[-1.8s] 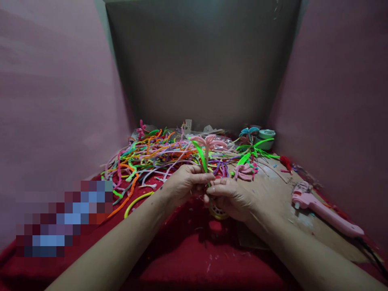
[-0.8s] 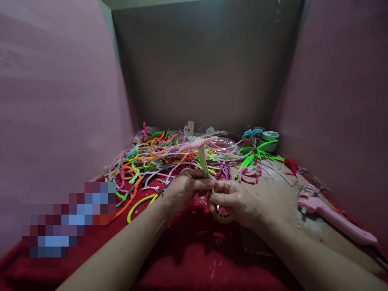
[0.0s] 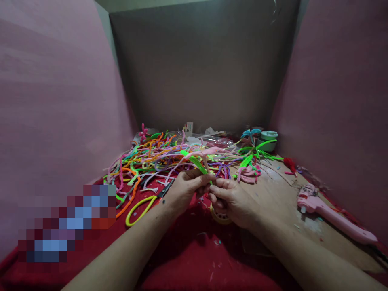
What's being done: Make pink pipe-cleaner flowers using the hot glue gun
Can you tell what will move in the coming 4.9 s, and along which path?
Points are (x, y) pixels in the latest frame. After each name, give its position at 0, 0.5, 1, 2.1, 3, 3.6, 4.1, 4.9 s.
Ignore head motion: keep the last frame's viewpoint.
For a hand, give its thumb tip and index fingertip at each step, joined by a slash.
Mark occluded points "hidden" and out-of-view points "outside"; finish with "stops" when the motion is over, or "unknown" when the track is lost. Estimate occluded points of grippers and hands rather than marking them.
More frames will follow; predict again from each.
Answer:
pink pipe-cleaner flower with green leaf: (204, 162) (206, 164) (213, 162) (221, 157) (228, 153) (220, 156) (208, 159) (204, 160)
left hand: (213, 176)/(213, 182) (205, 173)/(207, 178) (202, 181)/(207, 172) (199, 178)/(203, 182) (221, 194)/(222, 198) (222, 198)/(221, 207) (215, 176)/(213, 172) (207, 180)/(220, 173)
right hand: (209, 188)/(209, 192) (210, 182)/(213, 193) (212, 179)/(215, 189) (218, 176)/(220, 186) (224, 167)/(215, 171) (217, 173)/(209, 173) (214, 179)/(216, 191) (212, 181)/(214, 191)

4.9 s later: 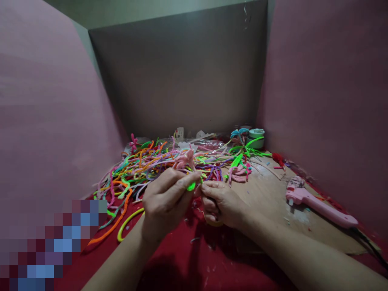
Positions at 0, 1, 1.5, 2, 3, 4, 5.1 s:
pink pipe-cleaner flower with green leaf: (189, 166) (222, 132) (228, 129) (219, 129) (211, 151) (213, 158) (217, 155)
left hand: (192, 186)/(202, 177) (233, 159)/(226, 168) (241, 148)/(234, 152) (225, 155)/(222, 160) (210, 183)/(207, 190) (209, 187)/(208, 189) (211, 188)/(211, 194)
right hand: (200, 185)/(204, 195) (223, 166)/(222, 171) (219, 174)/(220, 177) (218, 174)/(218, 178) (207, 178)/(206, 177) (205, 180)/(204, 185) (207, 180)/(203, 179)

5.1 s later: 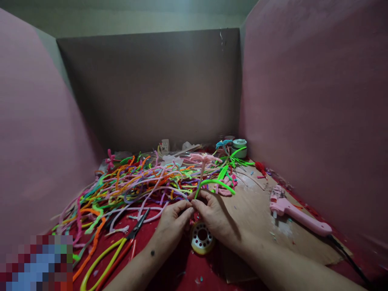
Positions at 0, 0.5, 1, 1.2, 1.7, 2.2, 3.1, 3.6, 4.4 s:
pink pipe-cleaner flower with green leaf: (202, 172) (200, 173) (197, 175) (195, 167) (201, 149) (212, 153) (211, 158) stops
left hand: (197, 209)/(198, 216) (195, 213)/(199, 217) (197, 213)/(198, 218) (195, 203)/(194, 209) (211, 168)/(205, 173) (229, 164)/(220, 170) (186, 196)/(185, 201) (166, 194)/(170, 191) (176, 216)/(180, 215)
right hand: (192, 201)/(189, 199) (191, 205)/(189, 205) (192, 206)/(190, 206) (195, 193)/(192, 194) (199, 202)/(195, 200) (195, 210)/(185, 207) (181, 220)/(198, 234) (202, 190)/(200, 189) (203, 205)/(198, 206)

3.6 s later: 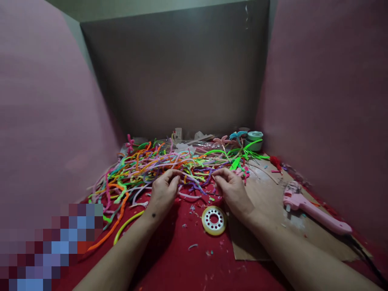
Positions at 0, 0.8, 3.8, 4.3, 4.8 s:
pink pipe-cleaner petal: hidden hidden (227, 163) (218, 168) (216, 178)
left hand: (181, 177)/(184, 175) (188, 198)/(192, 198) (213, 174)/(213, 175) (213, 176)/(212, 177) (215, 175)/(211, 178)
right hand: (215, 177)/(212, 177) (214, 191)/(209, 192) (226, 165)/(222, 168) (224, 170)/(219, 166) (215, 178)/(212, 178)

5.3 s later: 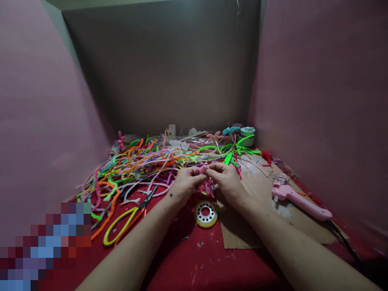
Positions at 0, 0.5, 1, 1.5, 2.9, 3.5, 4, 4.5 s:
pink hot glue gun: (295, 199) (295, 199) (295, 199) (295, 199) (205, 169) (201, 173) stops
pink pipe-cleaner petal: (202, 171) (201, 176) (201, 176) (199, 175) (178, 173) stops
pink pipe-cleaner petal: (208, 174) (208, 174) (216, 174) (224, 188) hidden hidden hidden hidden
left hand: (211, 175)/(206, 179) (209, 174)/(206, 175) (208, 175)/(205, 175) (204, 175)/(201, 176) (182, 171)/(180, 173) (184, 174)/(182, 176) stops
right hand: (204, 169)/(204, 172) (210, 169)/(209, 169) (215, 167)/(214, 169) (261, 178)/(253, 169) (210, 173)/(208, 176) (206, 180)/(210, 188) stops

